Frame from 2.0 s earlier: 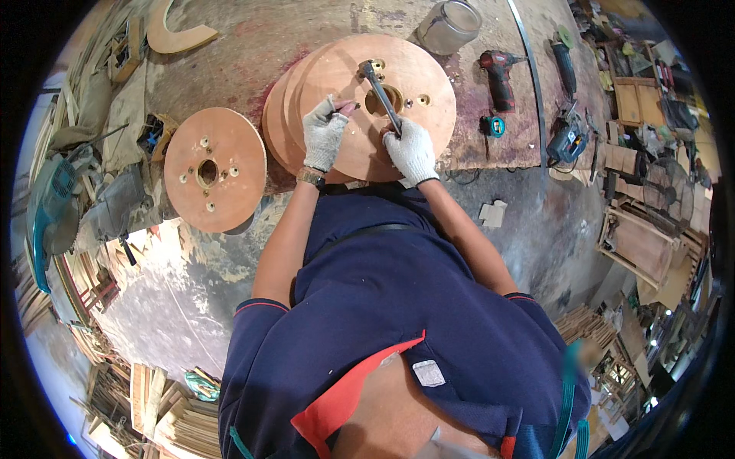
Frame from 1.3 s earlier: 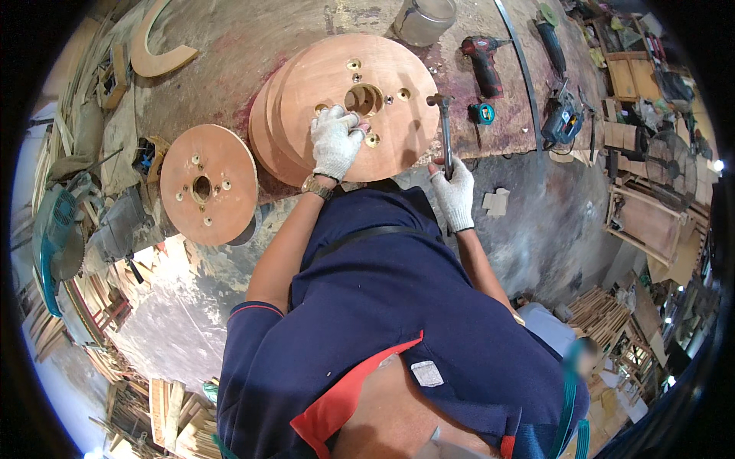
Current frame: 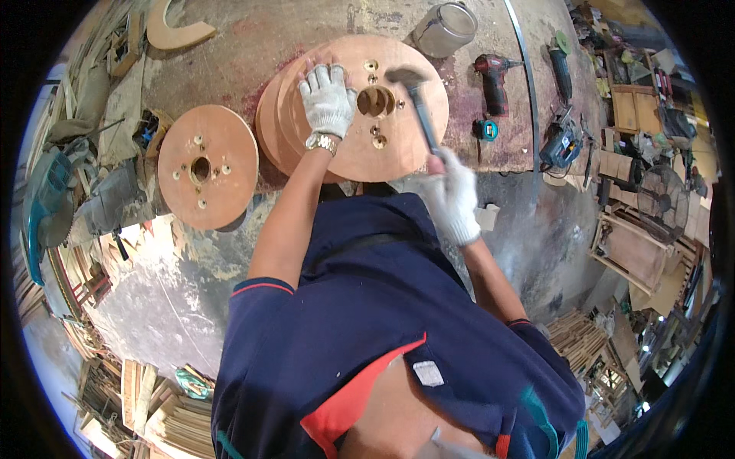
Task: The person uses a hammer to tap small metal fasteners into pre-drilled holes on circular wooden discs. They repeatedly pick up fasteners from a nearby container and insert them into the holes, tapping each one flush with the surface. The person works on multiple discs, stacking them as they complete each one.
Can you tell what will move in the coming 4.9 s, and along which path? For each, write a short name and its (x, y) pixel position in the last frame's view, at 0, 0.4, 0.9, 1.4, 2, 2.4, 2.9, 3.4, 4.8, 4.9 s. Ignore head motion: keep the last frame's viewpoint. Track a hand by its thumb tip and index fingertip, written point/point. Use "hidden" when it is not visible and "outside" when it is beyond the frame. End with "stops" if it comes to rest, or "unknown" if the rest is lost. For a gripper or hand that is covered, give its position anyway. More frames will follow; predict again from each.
claw hammer: (420, 111) (402, 126) (408, 144) (457, 114) (453, 109) (451, 109) (456, 120) (469, 128) (534, 141) (503, 160)
small metal fastener: hidden hidden hidden hidden hidden hidden (350, 93) (353, 104) (342, 108) (342, 108)
left hand: (347, 79)/(334, 60) (350, 82)/(335, 61) (345, 82)/(331, 65) (343, 82)/(325, 65) (428, 75)/(424, 64) (436, 69)/(433, 64) (327, 93)/(321, 93) (341, 104)/(335, 104) (324, 67)/(305, 52) (324, 66)/(306, 51)
right hand: (430, 160)/(430, 157) (420, 166)/(424, 168) (414, 179)/(420, 175) (451, 137)/(447, 142) (442, 127)/(436, 136) (440, 127)/(435, 135) (447, 130)/(444, 140) (454, 137)/(449, 148) (415, 141)/(415, 138) (409, 146)/(411, 144)

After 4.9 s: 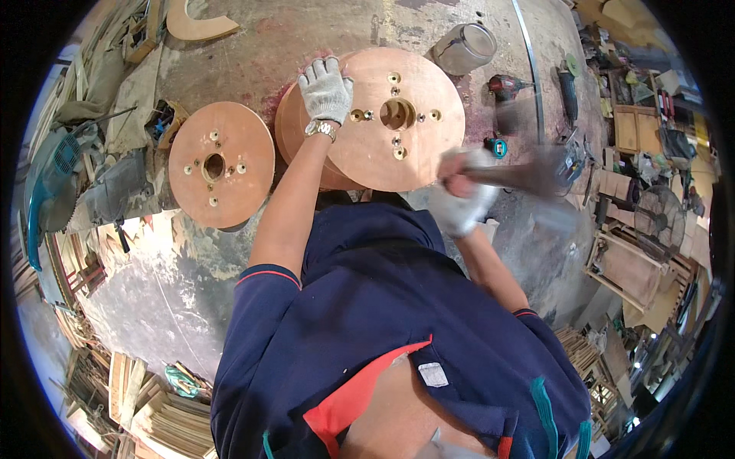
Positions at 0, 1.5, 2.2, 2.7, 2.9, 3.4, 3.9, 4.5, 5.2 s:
claw hammer: (513, 176) (388, 136) (433, 111) (422, 104) (428, 106) (464, 158) (447, 181) (456, 187) (447, 140)
round wooden disc with holes: (393, 119) (393, 119) (345, 117) (240, 156) (217, 159) (224, 155) stops
small metal fastener: (396, 141) hidden (339, 140) (246, 175) (223, 176) hidden hidden hidden hidden
small metal fastener: (369, 115) hidden (311, 114) (211, 172) hidden hidden hidden hidden hidden
left hand: (346, 71)/(329, 55) (344, 64)/(330, 56) (289, 128)/(283, 134) (201, 211)/(208, 201) (197, 218)/(196, 219) (389, 139)/(382, 125) (443, 98)/(441, 85) (457, 99)/(458, 89) (392, 126)/(385, 124)
right hand: (428, 156)/(430, 154) (403, 161)/(412, 164) (426, 138)/(427, 137) (415, 133)/(414, 124) (422, 137)/(422, 129) (449, 175)/(451, 185) (444, 201)/(436, 210) (451, 201)/(445, 212) (444, 165)/(438, 174)

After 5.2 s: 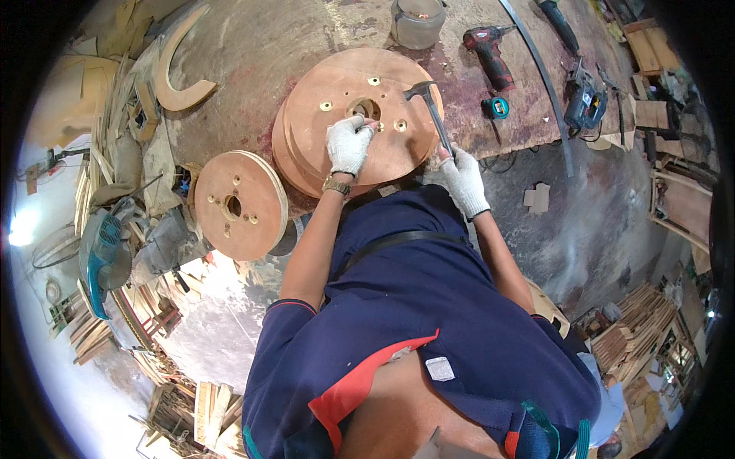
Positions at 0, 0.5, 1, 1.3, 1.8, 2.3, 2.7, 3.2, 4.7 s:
claw hammer: (436, 120) (425, 125) (527, 142) (384, 122) (452, 88) (463, 133) (464, 149) (463, 149) (461, 127)
left hand: (376, 126)/(372, 126) (380, 127)/(370, 125) (347, 106)/(326, 93) (350, 106)/(328, 89) (348, 105)/(327, 92) (351, 103)/(330, 92) (441, 71)/(434, 62) (443, 79)/(436, 71) (389, 119)/(384, 106)
right hand: (441, 148)/(441, 159) (433, 157)/(436, 161) (425, 163)/(431, 151) (412, 163)/(419, 154) (425, 157)/(431, 157) (464, 160)/(466, 166) (467, 172)/(466, 185) (466, 173)/(465, 185) (462, 152)/(462, 165)

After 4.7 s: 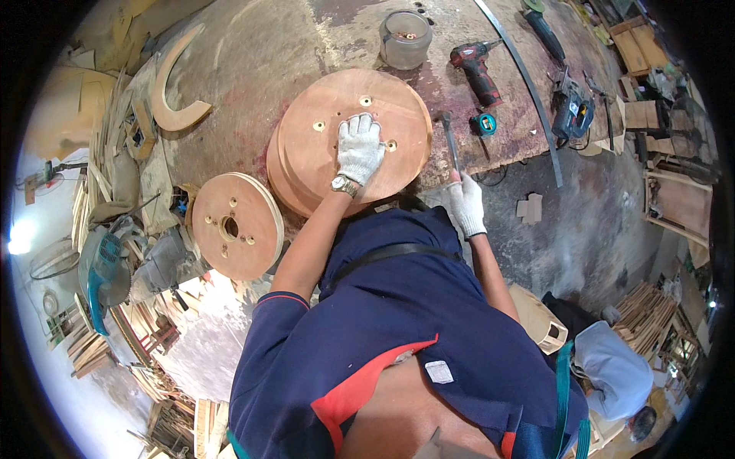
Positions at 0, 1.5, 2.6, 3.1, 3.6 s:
claw hammer: (450, 146) (410, 117) (433, 130) (436, 119) (450, 130)
left hand: (380, 140)/(375, 127) (331, 112)/(311, 99) (461, 101)/(457, 97) (456, 90)/(456, 86) (342, 111)/(341, 111)
right hand: (451, 170)/(453, 182) (428, 143)/(435, 142) (431, 142)/(425, 156) (434, 135)/(428, 150) (447, 145)/(445, 164)

